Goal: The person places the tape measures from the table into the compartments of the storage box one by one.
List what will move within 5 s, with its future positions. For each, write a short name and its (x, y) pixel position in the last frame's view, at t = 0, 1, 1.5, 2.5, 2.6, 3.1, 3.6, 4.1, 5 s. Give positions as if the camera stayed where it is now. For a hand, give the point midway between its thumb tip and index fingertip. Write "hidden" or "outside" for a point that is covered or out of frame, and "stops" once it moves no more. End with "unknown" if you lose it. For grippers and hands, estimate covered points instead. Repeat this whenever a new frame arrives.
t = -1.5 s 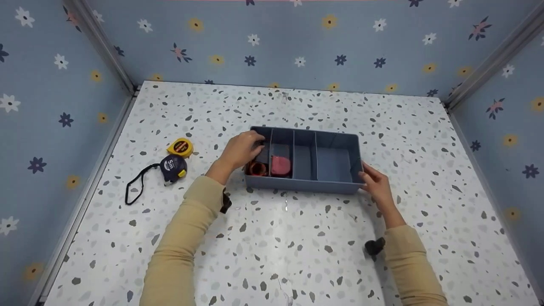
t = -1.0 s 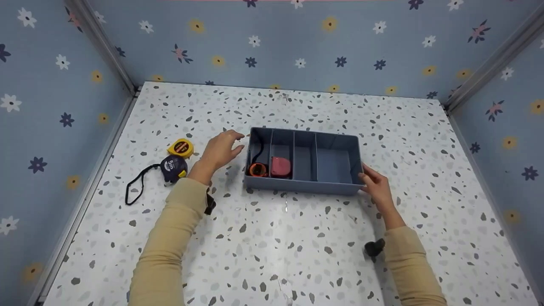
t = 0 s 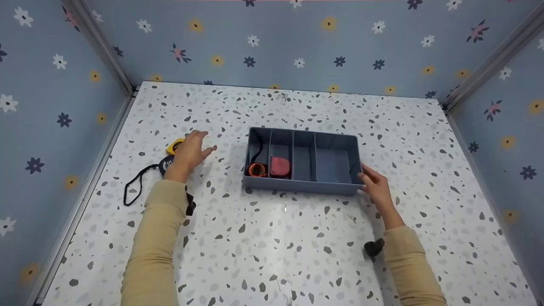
yellow tape measure: (177, 147) (177, 147) (185, 146) (186, 146) (187, 146) (190, 143) (193, 139) (199, 140) (216, 145)
left hand: (205, 137) (184, 138) (180, 141) (179, 143) (180, 142) (185, 140) (188, 134) (195, 135) (213, 139)

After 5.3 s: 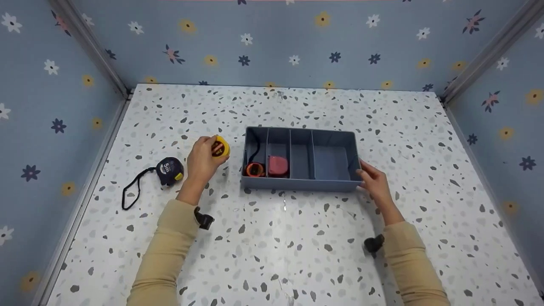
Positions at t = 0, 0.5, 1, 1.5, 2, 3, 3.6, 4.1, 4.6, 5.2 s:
yellow tape measure: (219, 148) (234, 151) (250, 153) (267, 154) (281, 157) (301, 157) (305, 158) (305, 159) (305, 161) (304, 164)
left hand: (217, 142) (232, 145) (247, 147) (264, 148) (279, 152) (299, 153) (302, 154) (303, 155) (302, 158) (301, 160)

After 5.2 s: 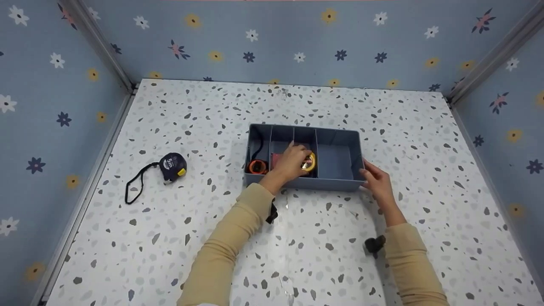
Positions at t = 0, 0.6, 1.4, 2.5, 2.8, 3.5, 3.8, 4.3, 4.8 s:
left hand: (304, 158) (303, 161) (301, 162) (304, 155) (298, 152) (272, 149) (259, 151) (235, 153) (212, 158)

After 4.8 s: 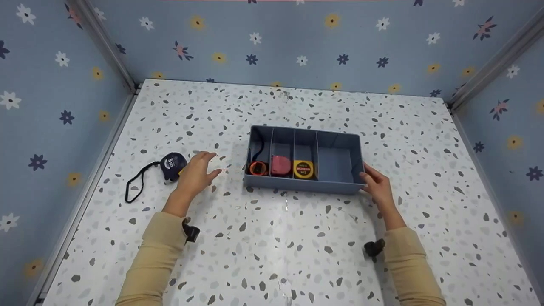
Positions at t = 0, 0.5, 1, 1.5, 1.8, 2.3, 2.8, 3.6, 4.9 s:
dark blue tape measure with black strap: (173, 166) (173, 166) (173, 166) (179, 162) (179, 162) (179, 162) (181, 164) (191, 165) (232, 161)
left hand: (213, 159) (193, 158) (179, 157) (176, 156) (176, 155) (176, 155) (177, 157) (188, 158) (232, 152)

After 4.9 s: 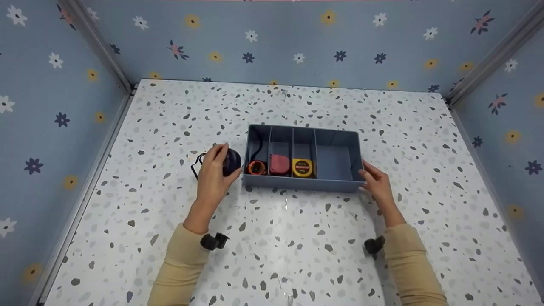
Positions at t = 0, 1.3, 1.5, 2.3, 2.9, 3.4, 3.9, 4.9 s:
dark blue tape measure with black strap: (230, 162) (284, 156) (291, 156) (315, 156) (329, 157) (339, 157) (344, 157) (342, 160)
left hand: (230, 152) (284, 146) (291, 146) (315, 149) (328, 151) (337, 152) stops

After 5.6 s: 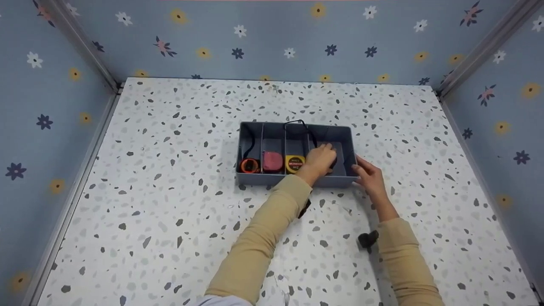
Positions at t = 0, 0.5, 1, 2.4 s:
left hand: (326, 159) (325, 163) (326, 160) (314, 153)

